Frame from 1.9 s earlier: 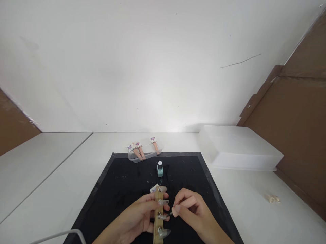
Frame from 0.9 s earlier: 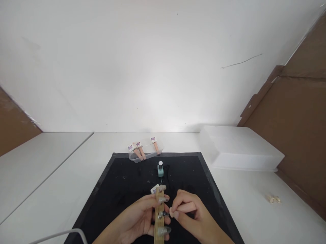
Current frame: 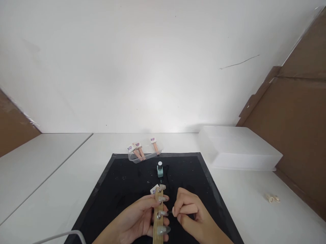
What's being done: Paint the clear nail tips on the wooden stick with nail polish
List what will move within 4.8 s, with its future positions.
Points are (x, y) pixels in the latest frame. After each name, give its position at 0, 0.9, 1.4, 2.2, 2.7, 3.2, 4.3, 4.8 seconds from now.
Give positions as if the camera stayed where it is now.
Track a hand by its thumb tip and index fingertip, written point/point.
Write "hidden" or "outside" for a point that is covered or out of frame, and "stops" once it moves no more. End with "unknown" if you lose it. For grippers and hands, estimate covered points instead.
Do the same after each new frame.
nail polish brush with pink handle: (184, 210) (183, 213) (186, 210) (184, 211) (183, 212) (178, 217) (179, 218) (183, 214)
left hand: (160, 200)/(167, 197) (160, 200)/(167, 197) (160, 201)/(166, 196) (162, 203)/(167, 196) (163, 205)/(167, 196) (165, 204)/(169, 196) (164, 207)/(169, 197) (163, 208)/(168, 197)
right hand: (181, 216)/(176, 222) (179, 218)/(175, 226) (180, 213)/(179, 222) (179, 214)/(176, 220) (176, 212)/(173, 218) (172, 220)/(167, 223) (172, 221)/(168, 224) (178, 219)/(176, 226)

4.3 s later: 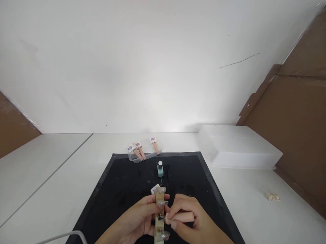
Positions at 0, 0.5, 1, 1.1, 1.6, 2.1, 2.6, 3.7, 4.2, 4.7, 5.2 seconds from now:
nail polish brush with pink handle: (179, 218) (183, 213) (181, 217) (180, 218) (183, 212) (184, 209) (181, 213) (183, 211) (182, 217) (178, 225) (177, 227)
right hand: (173, 221)/(168, 224) (178, 219)/(176, 226) (175, 220)/(170, 225) (175, 221)/(169, 225) (180, 217)/(178, 225) (179, 213)/(176, 221) (174, 215)/(171, 222) (179, 213)/(176, 220) (174, 216)/(172, 223) (172, 228)/(168, 233) (173, 231)/(171, 236)

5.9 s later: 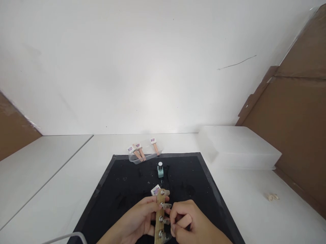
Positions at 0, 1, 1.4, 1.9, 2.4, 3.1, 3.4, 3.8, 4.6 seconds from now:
nail polish brush with pink handle: (180, 224) (186, 218) (181, 223) (183, 223) (182, 225) (183, 225) (184, 226) (182, 227) (181, 228)
right hand: (179, 230)/(177, 233) (182, 223)/(180, 229) (177, 229)/(173, 233) (184, 228)/(178, 233) (177, 230)/(175, 233) (183, 231)/(178, 236) (181, 231)/(179, 235) (178, 233)/(176, 238) (176, 233)/(176, 238)

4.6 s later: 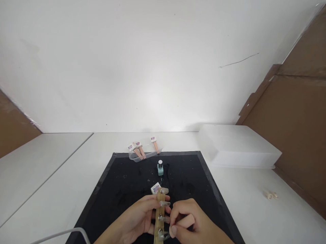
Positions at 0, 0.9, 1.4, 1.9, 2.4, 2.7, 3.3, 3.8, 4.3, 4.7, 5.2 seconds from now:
nail polish brush with pink handle: (181, 225) (178, 227) (179, 226) (184, 221) (183, 217) (184, 216) (187, 215) (182, 217) (187, 214) (183, 214) (180, 217)
left hand: (162, 203)/(168, 198) (164, 201)/(169, 197) (163, 200)/(168, 196) (165, 199)/(169, 197) (163, 195)/(168, 197) (163, 195)/(168, 194) (162, 196)/(167, 194) stops
right hand: (175, 230)/(176, 235) (174, 234)/(168, 236) (178, 233)/(172, 239) (181, 226)/(178, 232) (176, 221)/(174, 226) (180, 220)/(178, 226) (182, 218)/(181, 223) (175, 220)/(174, 221) (184, 216)/(183, 221) (175, 215)/(176, 219) (174, 221)/(173, 222)

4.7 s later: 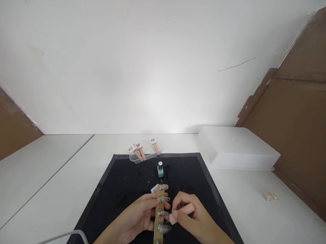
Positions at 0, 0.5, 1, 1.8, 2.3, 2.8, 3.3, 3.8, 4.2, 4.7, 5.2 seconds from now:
nail polish brush with pink handle: (181, 213) (178, 216) (183, 214) (180, 220) (182, 216) (182, 219) (178, 220) (180, 216) (182, 215) (185, 214) (182, 216)
right hand: (174, 214)/(175, 218) (173, 220)/(171, 221) (178, 217)/(181, 220) (178, 226)/(172, 233) (182, 223)/(178, 229) (178, 226)/(174, 232) (172, 224)/(169, 230) (173, 217)/(172, 223) (176, 219)/(176, 229) (175, 217)/(177, 224) (175, 222)/(174, 224)

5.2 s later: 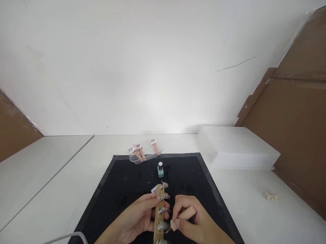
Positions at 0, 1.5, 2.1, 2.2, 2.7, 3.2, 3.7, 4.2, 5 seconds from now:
right hand: (175, 222)/(174, 224) (179, 219)/(179, 224) (178, 219)/(179, 226) (176, 217)/(177, 223) (174, 219)/(175, 222) (179, 215)/(180, 219) (175, 215)/(178, 219) (181, 215)/(182, 220) (183, 223)/(182, 224)

